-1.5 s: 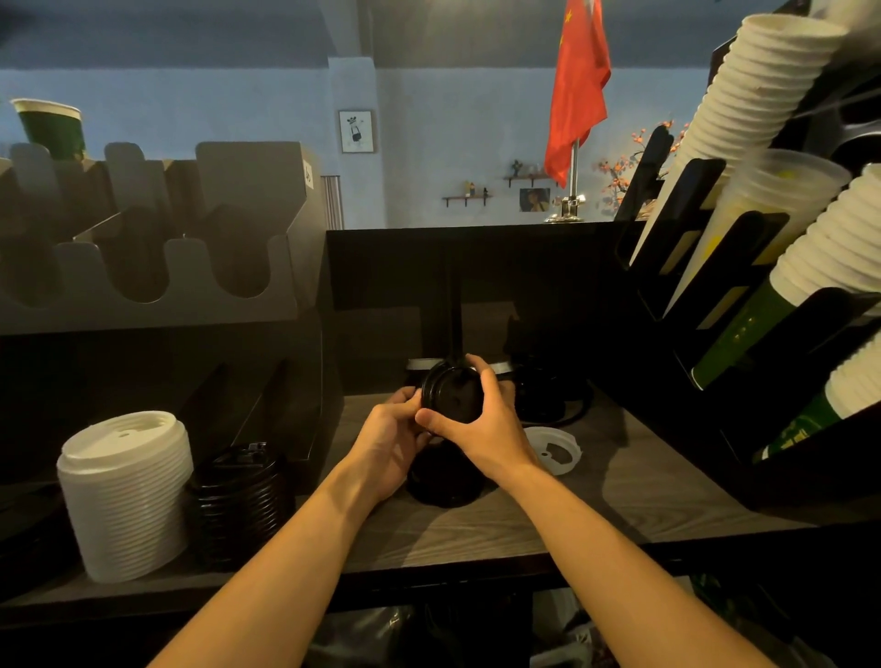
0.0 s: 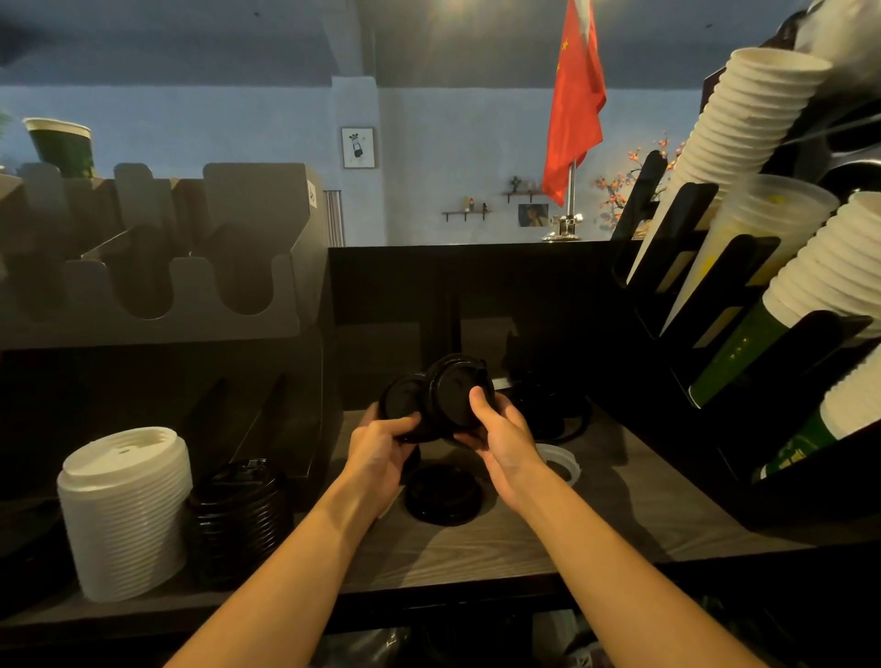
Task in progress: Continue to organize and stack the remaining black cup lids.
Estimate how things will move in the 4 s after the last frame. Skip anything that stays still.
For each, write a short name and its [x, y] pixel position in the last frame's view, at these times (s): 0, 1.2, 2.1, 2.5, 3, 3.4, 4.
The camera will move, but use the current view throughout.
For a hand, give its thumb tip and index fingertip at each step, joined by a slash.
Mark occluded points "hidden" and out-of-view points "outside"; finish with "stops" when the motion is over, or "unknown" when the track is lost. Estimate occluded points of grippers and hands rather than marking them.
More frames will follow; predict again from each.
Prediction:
stack of black cup lids: [409, 406] [444, 414] [408, 414] [406, 412] [410, 406] [396, 406] [408, 411]
black cup lid: [443, 493] [443, 493] [442, 481] [441, 458] [462, 417] stops
left hand: [419, 422]/[404, 394] [444, 409]/[437, 403] [404, 405]/[399, 407] [406, 404]/[396, 407] [424, 413]/[401, 409] [395, 399]/[373, 405] [412, 405]/[392, 399]
right hand: [471, 389]/[469, 386] [454, 402]/[466, 380] [412, 462]/[427, 450] [414, 474]/[447, 421] [424, 433]/[468, 381] [427, 432]/[469, 386] [463, 397]/[475, 389]

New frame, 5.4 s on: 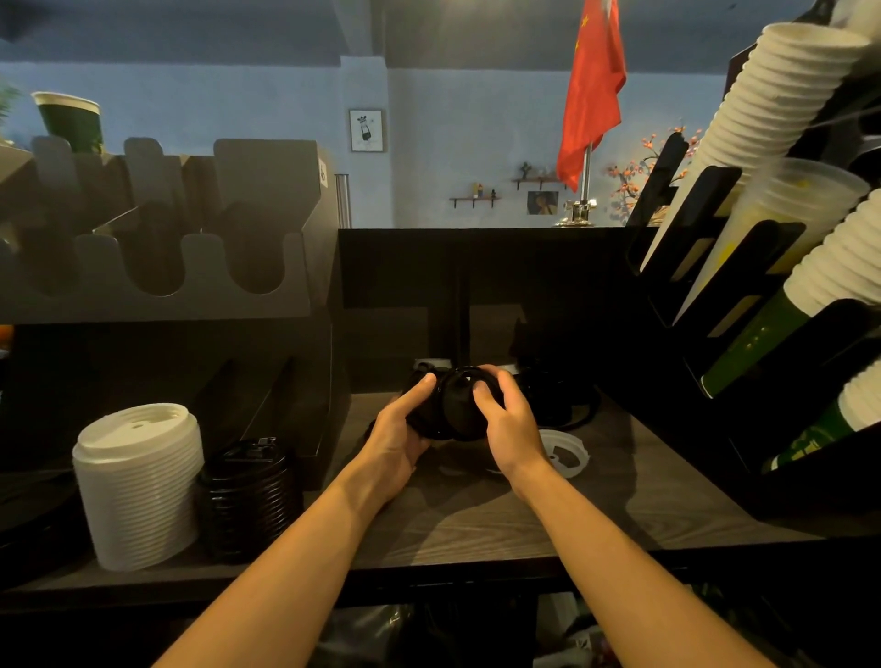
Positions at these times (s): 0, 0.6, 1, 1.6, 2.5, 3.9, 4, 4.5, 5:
stack of black cup lids: [429, 402] [426, 397] [415, 394] [414, 391] [448, 403] [389, 385] [367, 382] [165, 425] outside
left hand: [438, 382]/[448, 385] [437, 387]/[423, 379] [422, 380]/[403, 376] [419, 376]/[404, 375] [445, 389]/[449, 389] [368, 384]/[378, 382] [344, 379]/[352, 374] [129, 400]/[157, 400] outside
right hand: [479, 378]/[472, 363] [487, 380]/[478, 367] [479, 383]/[475, 376] [473, 385]/[473, 383] [472, 385]/[475, 375] [417, 379]/[432, 355] [394, 375]/[411, 350] [175, 435]/[220, 374] outside

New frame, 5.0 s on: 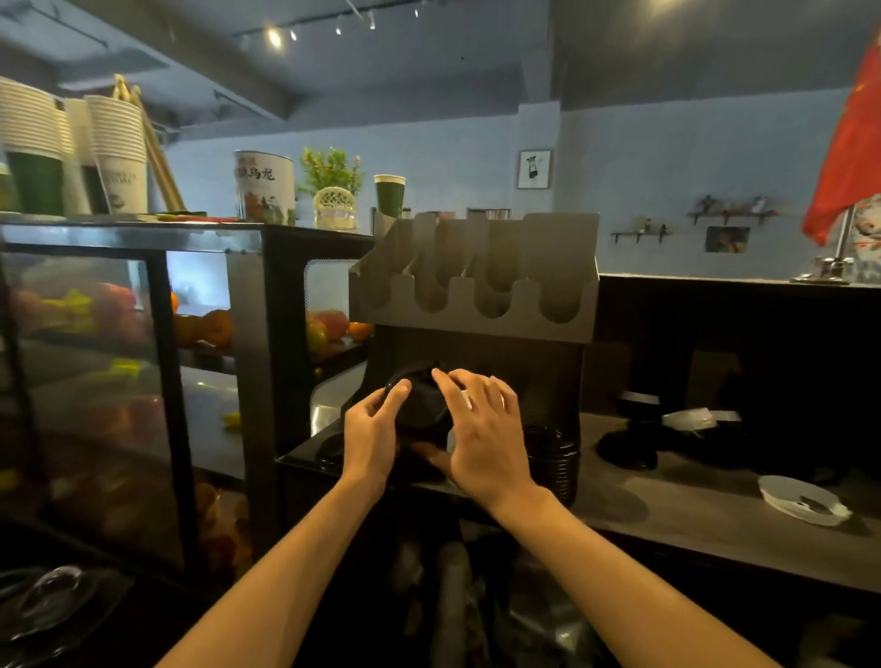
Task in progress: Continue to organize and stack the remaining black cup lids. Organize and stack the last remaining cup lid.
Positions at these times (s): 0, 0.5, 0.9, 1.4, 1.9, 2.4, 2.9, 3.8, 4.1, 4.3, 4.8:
stack of black cup lids: [420, 399] [405, 413] [401, 428] [403, 434] hidden hidden hidden hidden hidden hidden hidden
left hand: [403, 380]/[411, 383] [385, 392]/[382, 391] [388, 407]/[388, 403] [394, 409]/[396, 409] [389, 396]/[386, 392] [519, 361]/[525, 352] [716, 449]/[715, 433] [703, 410]/[702, 403] [718, 430]/[708, 410] [719, 431]/[698, 408] [711, 430]/[702, 415]
right hand: [414, 438]/[440, 373] [398, 442]/[419, 398] [394, 444]/[416, 409] [397, 443]/[420, 416] [402, 430]/[419, 407] [554, 367]/[558, 368] [747, 456]/[746, 442] [730, 436]/[729, 417] [725, 435]/[723, 422] [729, 434]/[728, 429] [724, 431]/[725, 432]

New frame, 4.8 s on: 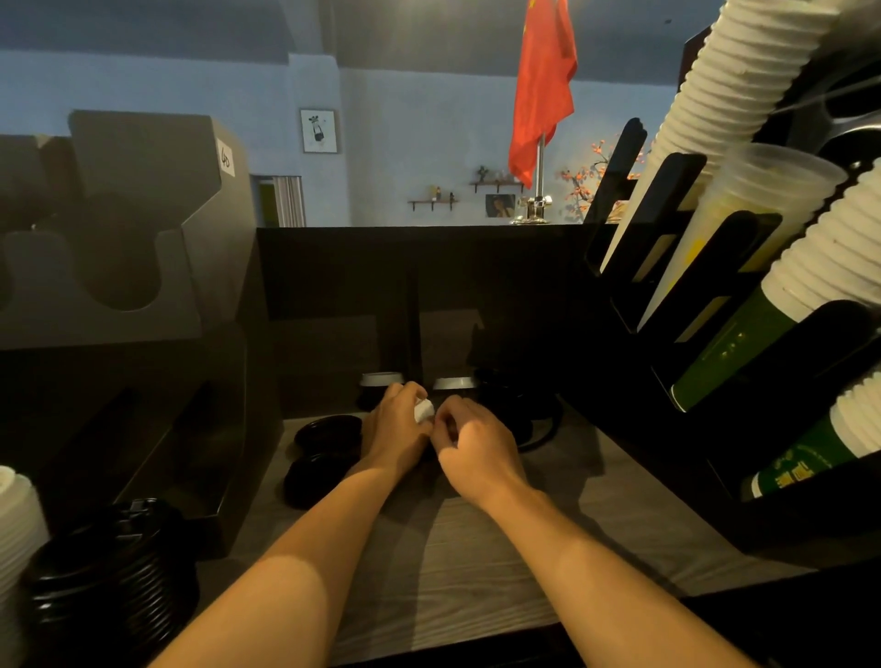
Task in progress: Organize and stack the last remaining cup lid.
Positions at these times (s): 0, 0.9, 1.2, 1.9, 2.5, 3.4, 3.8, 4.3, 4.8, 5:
white cup lid: [421, 410] [442, 411] [407, 426] [396, 433] [396, 430] [426, 419] [421, 410] [415, 405] [355, 386] [350, 404]
white cup lid: [499, 500] [499, 500] [499, 500] [454, 439] [434, 445] hidden hidden hidden hidden hidden
left hand: [435, 411]/[427, 395] [401, 391]/[430, 401] [406, 437]/[396, 405] [410, 418]/[393, 440] [427, 399]/[393, 425] [430, 418]/[413, 409] [409, 391]/[403, 403] [389, 390]/[392, 386] [350, 376]/[333, 382] [351, 392]/[329, 403]
right hand: [433, 419]/[435, 419] [461, 429]/[458, 405] [437, 456]/[442, 411] [463, 409]/[457, 411] [462, 420]/[451, 404] [433, 417]/[456, 395] [439, 392]/[439, 384] [429, 393]/[439, 376] [382, 372]/[384, 346] [368, 383]/[372, 357]

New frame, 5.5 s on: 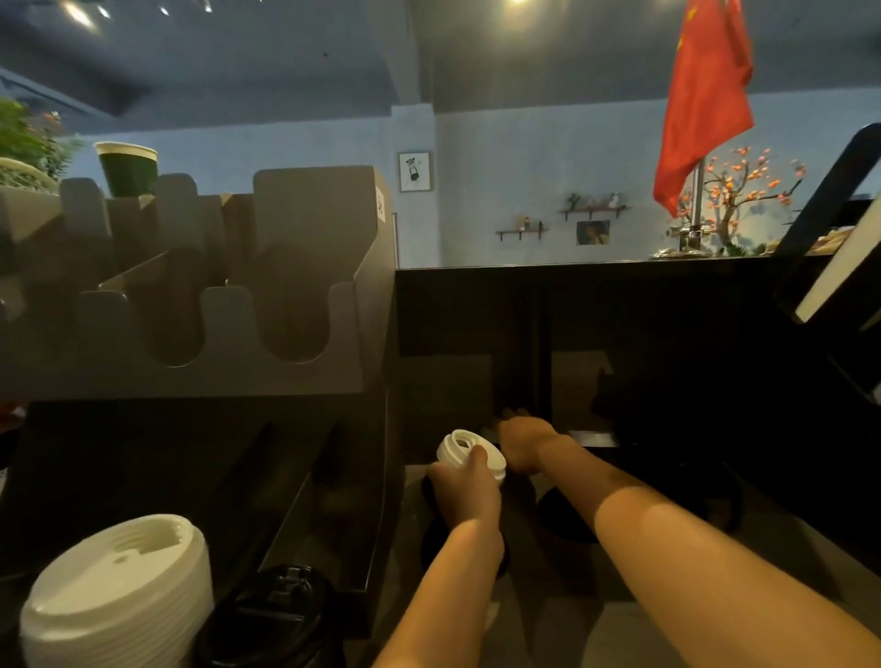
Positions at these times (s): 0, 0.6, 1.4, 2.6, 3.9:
white cup lid: [471, 456] [496, 472] [513, 467] hidden hidden
white cup lid: hidden hidden [596, 461] [578, 457] hidden
left hand: [478, 448]/[451, 455] [481, 448]/[472, 461] [517, 458]/[493, 458] [579, 452]/[570, 444] [546, 449]/[522, 448]
right hand: [497, 449]/[491, 427] [514, 500]/[521, 486] [598, 497]/[612, 465] [570, 488]/[613, 411] [570, 449]/[583, 440]

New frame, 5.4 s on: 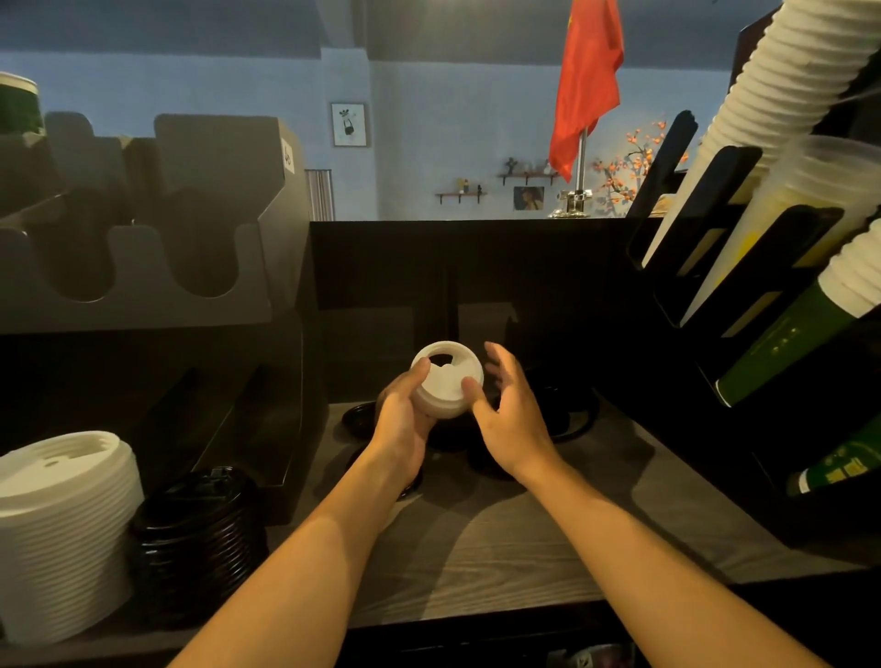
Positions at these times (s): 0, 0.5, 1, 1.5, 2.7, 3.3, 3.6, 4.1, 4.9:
white cup lid: [447, 376] [450, 373] [446, 375] [439, 384] [311, 360] [31, 403] [27, 409] [38, 437] [48, 440]
left hand: [429, 366]/[431, 369] [433, 366]/[436, 366] [432, 365]/[427, 361] [417, 370]/[417, 365] [261, 335]/[259, 311] outside outside outside outside/[11, 417]
right hand: [464, 376]/[483, 339] [467, 381]/[481, 347] [458, 383]/[473, 350] [450, 389]/[465, 361] [291, 423]/[343, 306] outside/[98, 330] outside/[86, 362] outside/[62, 429] outside/[72, 446]

